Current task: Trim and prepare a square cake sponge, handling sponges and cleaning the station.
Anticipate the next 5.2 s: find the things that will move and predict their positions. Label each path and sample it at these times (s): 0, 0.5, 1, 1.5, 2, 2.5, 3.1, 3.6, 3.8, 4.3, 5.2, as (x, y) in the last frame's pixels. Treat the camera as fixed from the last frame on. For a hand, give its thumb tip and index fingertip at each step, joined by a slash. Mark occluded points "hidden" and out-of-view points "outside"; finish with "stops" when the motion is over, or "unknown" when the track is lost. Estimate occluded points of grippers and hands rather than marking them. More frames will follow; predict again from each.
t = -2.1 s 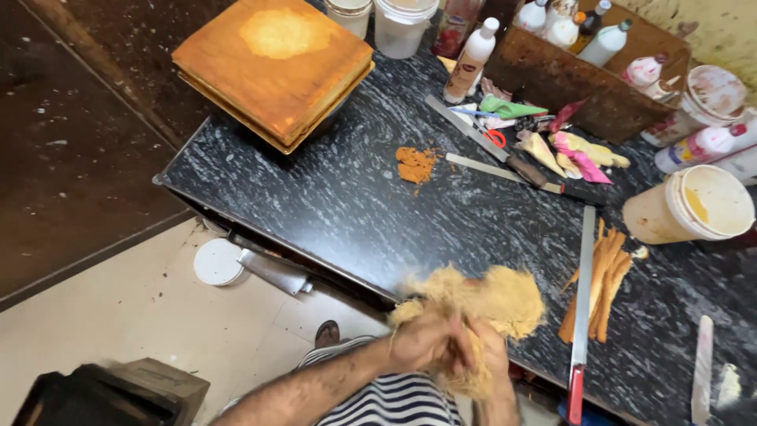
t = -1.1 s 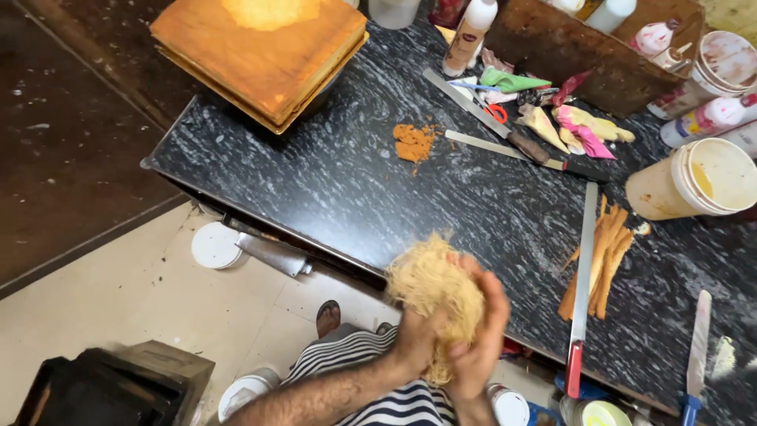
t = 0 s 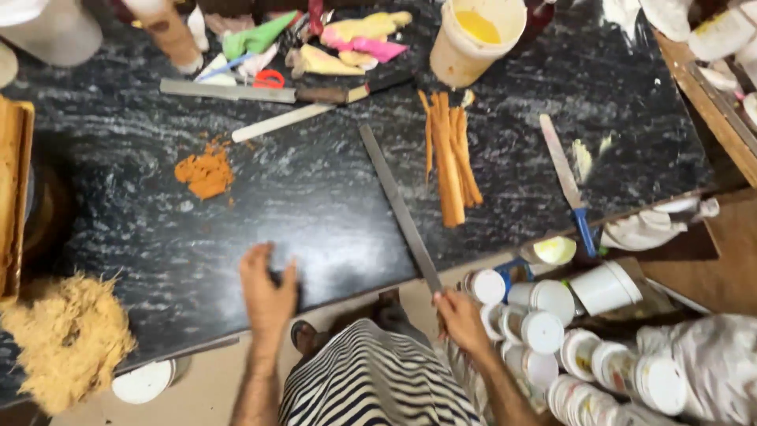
yellow fibrous cleaning rag: (69, 341) (69, 341) (69, 341) (69, 341) (69, 341) (69, 341) (69, 341) (69, 341) (69, 341) (77, 358) outside
long red-handled cake knife: (408, 227) (496, 181) (492, 171) (506, 195) (494, 197) (402, 199) (379, 159) (255, 143) (339, 150) (316, 208) (156, 290)
bunch of cake crust strips: (450, 157) (416, 134) (409, 173) (319, 216) (338, 212) (341, 201) (332, 202) stops
small pile of cake crumbs: (205, 172) (205, 172) (205, 172) (205, 172) (205, 172) (205, 172) (205, 172) (183, 172) (244, 207) (266, 198) (208, 225)
left hand: (291, 262)/(268, 243) (458, 142)/(407, 123) (392, 172)/(398, 142) (302, 207)/(287, 177) (301, 105)/(294, 109) (305, 94)/(278, 102) (237, 239)/(181, 258) (240, 225)/(178, 241) (223, 204)/(160, 222) (147, 292)/(93, 286) outside
right hand: (438, 294)/(434, 302) (516, 230)/(523, 221) (524, 204)/(524, 190) (519, 204)/(513, 190) (508, 201)/(498, 187) (456, 199)/(439, 188) (392, 162)/(378, 152) (283, 133)/(265, 133) (370, 141)/(355, 134) (345, 245)/(340, 228) (191, 328)/(169, 301)

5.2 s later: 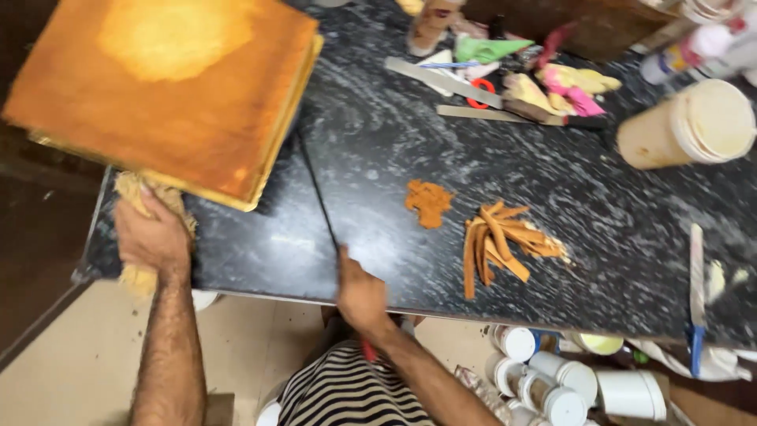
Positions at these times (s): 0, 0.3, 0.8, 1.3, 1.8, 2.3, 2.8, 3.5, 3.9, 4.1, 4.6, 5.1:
yellow fibrous cleaning rag: (148, 225) (156, 237) (186, 241) (239, 329) stops
long red-handled cake knife: (329, 225) (391, 233) (450, 260) (631, 322) (593, 249) (579, 234) (561, 295) (533, 256) (412, 327) (504, 276) (395, 331) (448, 331)
bunch of cake crust strips: (503, 243) (503, 243) (526, 275) (628, 311) (628, 311) (529, 288) (492, 273) (492, 273) (402, 373) (355, 348) (332, 345) (283, 298)
small pile of cake crumbs: (428, 202) (428, 202) (483, 249) (487, 242) (487, 242) (487, 242) (487, 242) (487, 242) (362, 292) (353, 282) (357, 298) hidden
dark metal baking tray: hidden hidden hidden hidden hidden hidden (270, 300) (374, 347) (363, 349) (358, 345) (332, 338) (286, 300)
left hand: (150, 188)/(138, 199) (167, 196)/(144, 181) (253, 196)/(202, 181) (358, 278)/(332, 254) (330, 354)/(315, 342) (312, 288)/(308, 294) (278, 303)/(270, 298) (374, 385)/(365, 377) (367, 380)/(357, 371) (357, 387)/(346, 378) (342, 382)/(331, 373) (290, 324)/(276, 314)
right hand: (348, 275)/(347, 244) (382, 258)/(399, 232) (447, 300)/(467, 277) (621, 358)/(630, 342) (620, 290)/(621, 274) (592, 302)/(598, 289) (560, 312)/(566, 297) (541, 271)/(534, 257) (467, 360)/(457, 343) (521, 321)/(518, 305) (436, 344)/(417, 327) (505, 365)/(477, 347)

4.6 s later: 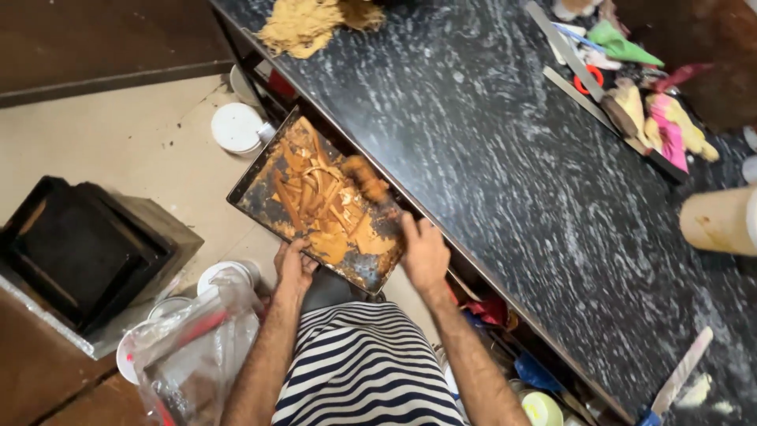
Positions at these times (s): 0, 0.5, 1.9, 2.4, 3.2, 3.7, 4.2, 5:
yellow fibrous cleaning rag: (307, 24) (307, 24) (409, 55) (670, 266) (317, 130) (276, 60) outside (308, 18)
long red-handled cake knife: (388, 207) (424, 260) (601, 404) (599, 398) (385, 147) (340, 179) (492, 169) (448, 238)
bunch of cake crust strips: (322, 195) (307, 134) hidden hidden hidden hidden hidden hidden
dark metal baking tray: (322, 201) (305, 146) hidden hidden hidden hidden hidden hidden
left hand: (306, 241)/(300, 231) (295, 166)/(288, 153) (383, 66)/(372, 39) (642, 280)/(652, 269) (311, 147)/(308, 131) (284, 67)/(281, 56) outside (314, 30)/(305, 17)
right hand: (415, 244)/(409, 215) (458, 319)/(443, 285) outside outside (378, 208)/(393, 188) (368, 253)/(372, 222) (483, 218)/(492, 208) (452, 313)/(455, 289)

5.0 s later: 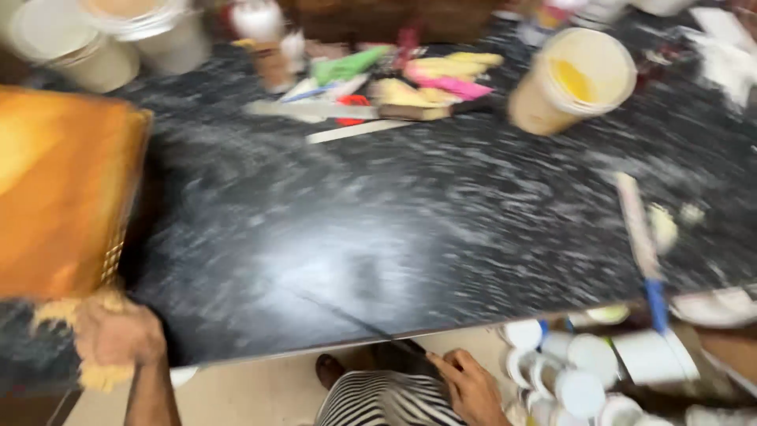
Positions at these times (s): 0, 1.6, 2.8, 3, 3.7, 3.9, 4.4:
yellow fibrous cleaning rag: (95, 337) (379, 246) (401, 257) (393, 267) (436, 328) (446, 325) (483, 334)
long red-handled cake knife: (384, 335) (510, 226) stops
square sponge cake on gold board and turntable: (59, 195) (59, 195) (59, 195) (14, 211) (141, 251) (275, 246) (415, 220)
left hand: (121, 305)/(103, 306) (404, 261)/(387, 237) (18, 340)/(50, 318) outside (109, 371)/(122, 283) (263, 362)/(250, 291) (404, 335)/(400, 284)
right hand: (447, 375)/(431, 356) (415, 263)/(415, 240) (398, 247)/(401, 229) (399, 256)/(402, 238) (449, 320)/(448, 316) (469, 312)/(474, 292) (596, 320)/(619, 299)

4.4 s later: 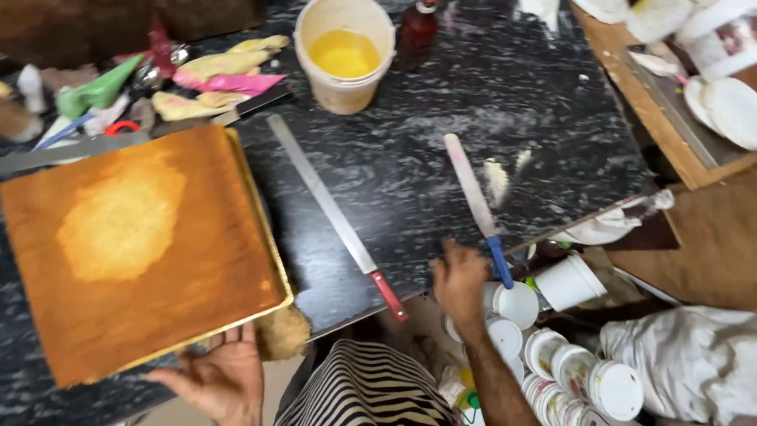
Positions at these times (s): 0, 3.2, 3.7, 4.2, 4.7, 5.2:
yellow fibrous cleaning rag: (282, 333) hidden hidden (286, 278) (286, 265) (284, 270)
square sponge cake on gold board and turntable: (142, 248) (195, 198) stops
blue-handled palette knife: (478, 209) (543, 168) (561, 55) (530, 110) (552, 190) (465, 223)
right hand: (435, 267)/(446, 241) (564, 211)/(559, 213) (569, 62)/(564, 48) (543, 116)/(529, 111) (573, 240)/(571, 212) (481, 247)/(478, 227)

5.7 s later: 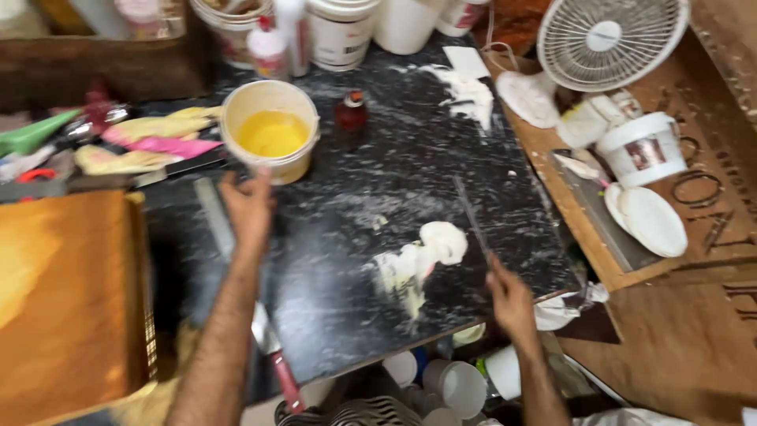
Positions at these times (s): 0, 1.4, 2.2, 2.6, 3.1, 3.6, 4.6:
blue-handled palette knife: (480, 237) (403, 326) (325, 251) (442, 272) (483, 272) (438, 288) (434, 302)
white plastic tub of yellow syrup: (270, 130) (271, 187) (283, 211) (280, 182) (265, 138) (275, 124) (275, 124)
left hand: (267, 172)/(233, 169) (267, 223)/(235, 200) (286, 250)/(243, 224) (278, 216)/(241, 193) (259, 162)/(227, 146) (269, 241)/(248, 218) (185, 351)/(143, 345)
right hand: (491, 274)/(492, 254) (419, 391)/(409, 344) (342, 256)/(331, 248) (471, 315)/(474, 279) (499, 299)/(502, 276) (454, 330)/(442, 301) (453, 338)/(444, 311)

